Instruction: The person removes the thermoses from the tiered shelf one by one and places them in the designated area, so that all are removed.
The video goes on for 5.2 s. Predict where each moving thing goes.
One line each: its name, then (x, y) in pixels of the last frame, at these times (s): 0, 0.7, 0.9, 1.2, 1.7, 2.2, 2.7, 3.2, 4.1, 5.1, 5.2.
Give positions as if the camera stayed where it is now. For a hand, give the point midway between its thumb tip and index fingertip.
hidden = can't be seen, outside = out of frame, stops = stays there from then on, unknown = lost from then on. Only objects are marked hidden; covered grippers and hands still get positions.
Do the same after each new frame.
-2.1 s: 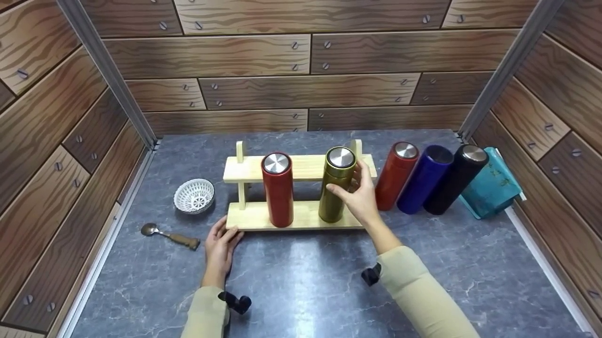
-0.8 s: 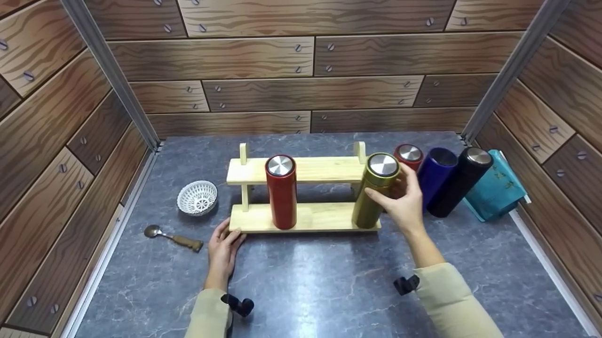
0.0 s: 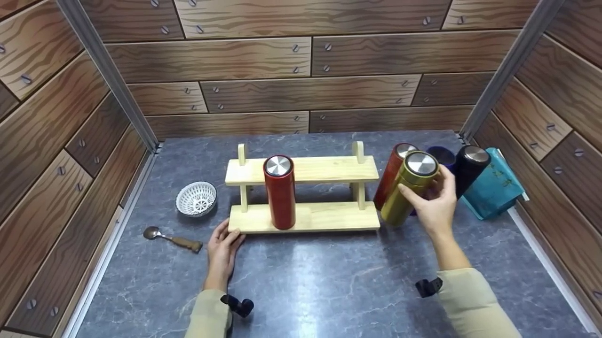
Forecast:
gold thermos: (408, 189) (408, 200) stops
right hand: (422, 179) (424, 191) (422, 193) (422, 194) (425, 198) (429, 207) (428, 219) (415, 226) (377, 223) (326, 204) (320, 200)

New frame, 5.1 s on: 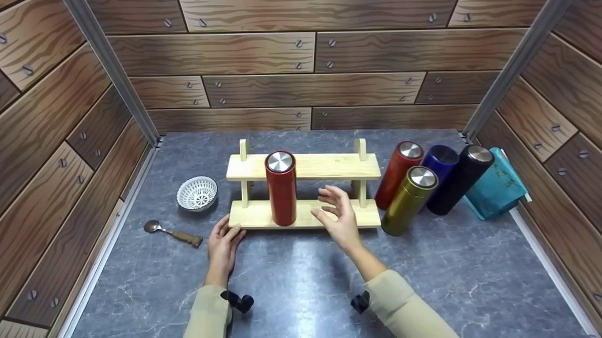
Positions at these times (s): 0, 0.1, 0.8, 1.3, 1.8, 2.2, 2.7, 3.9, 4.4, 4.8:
red thermos: (282, 189) (282, 189) (282, 189) (283, 189) (292, 191) (306, 193) (325, 196) (364, 211) (389, 219) (412, 223)
right hand: (327, 201) (321, 197) (294, 180) (292, 178) (302, 179) (317, 181) (337, 185) (380, 201) (406, 209) (431, 214)

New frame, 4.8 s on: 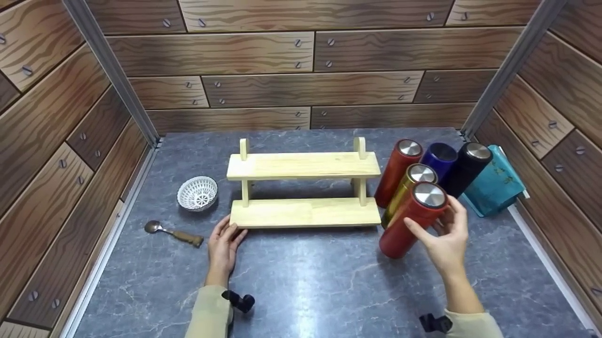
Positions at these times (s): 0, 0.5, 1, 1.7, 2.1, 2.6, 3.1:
red thermos: (412, 221) (437, 215) (446, 209) (444, 202) stops
right hand: (430, 211) (458, 208) (465, 200) (463, 191) (461, 191) (458, 195) (457, 206)

